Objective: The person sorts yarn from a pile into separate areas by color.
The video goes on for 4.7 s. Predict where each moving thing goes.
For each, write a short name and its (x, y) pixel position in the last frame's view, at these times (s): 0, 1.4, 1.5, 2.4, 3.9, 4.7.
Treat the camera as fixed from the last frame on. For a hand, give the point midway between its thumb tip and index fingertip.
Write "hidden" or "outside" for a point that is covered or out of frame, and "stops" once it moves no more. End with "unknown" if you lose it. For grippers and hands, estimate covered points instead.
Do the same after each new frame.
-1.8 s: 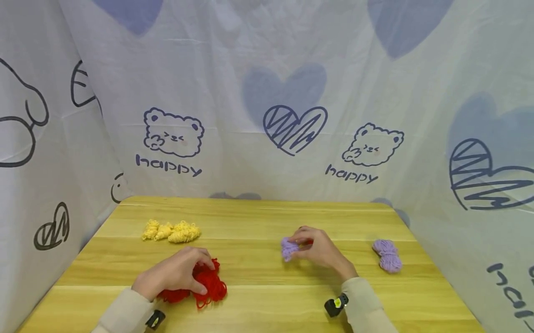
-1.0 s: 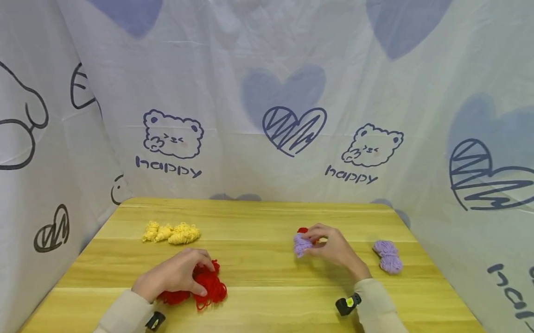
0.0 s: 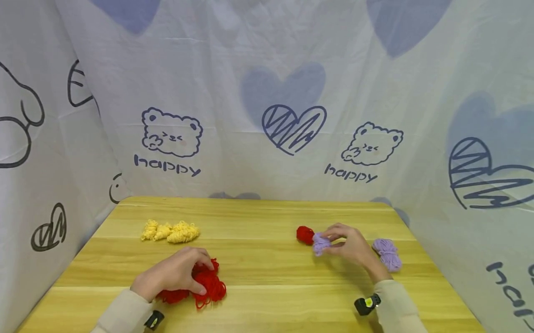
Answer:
small purple yarn bundle: (321, 243) (357, 251) (358, 252) (362, 252) stops
right hand: (318, 241) (349, 247) (351, 248) (353, 249) stops

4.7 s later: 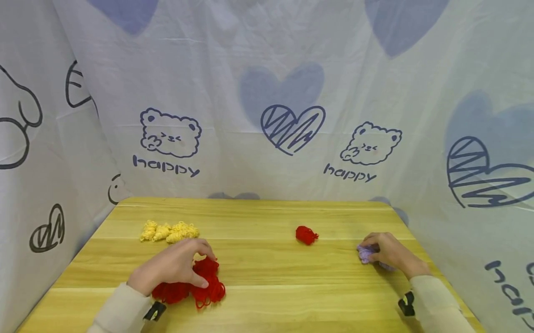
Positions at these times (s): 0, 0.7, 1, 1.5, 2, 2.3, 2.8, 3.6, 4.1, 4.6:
left hand: (215, 269) (239, 256) (251, 251) (266, 244) (280, 236) (285, 233) (291, 231) (305, 234) (303, 235) (299, 236)

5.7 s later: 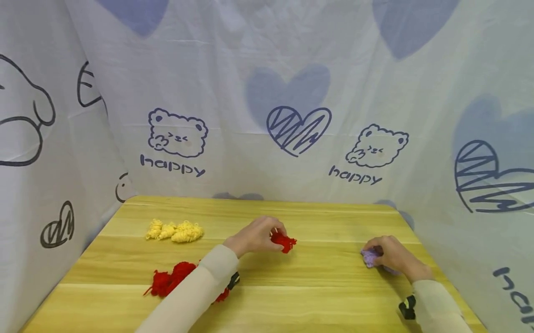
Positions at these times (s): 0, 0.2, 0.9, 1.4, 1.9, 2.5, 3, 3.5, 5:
small red yarn bundle: (283, 241) (280, 241) (267, 244) (262, 248) (257, 253) (247, 258) (244, 264) (239, 270) (234, 275)
left hand: (282, 239) (279, 239) (267, 242) (261, 246) (259, 249) (249, 255) (245, 260) (241, 266) (236, 270)

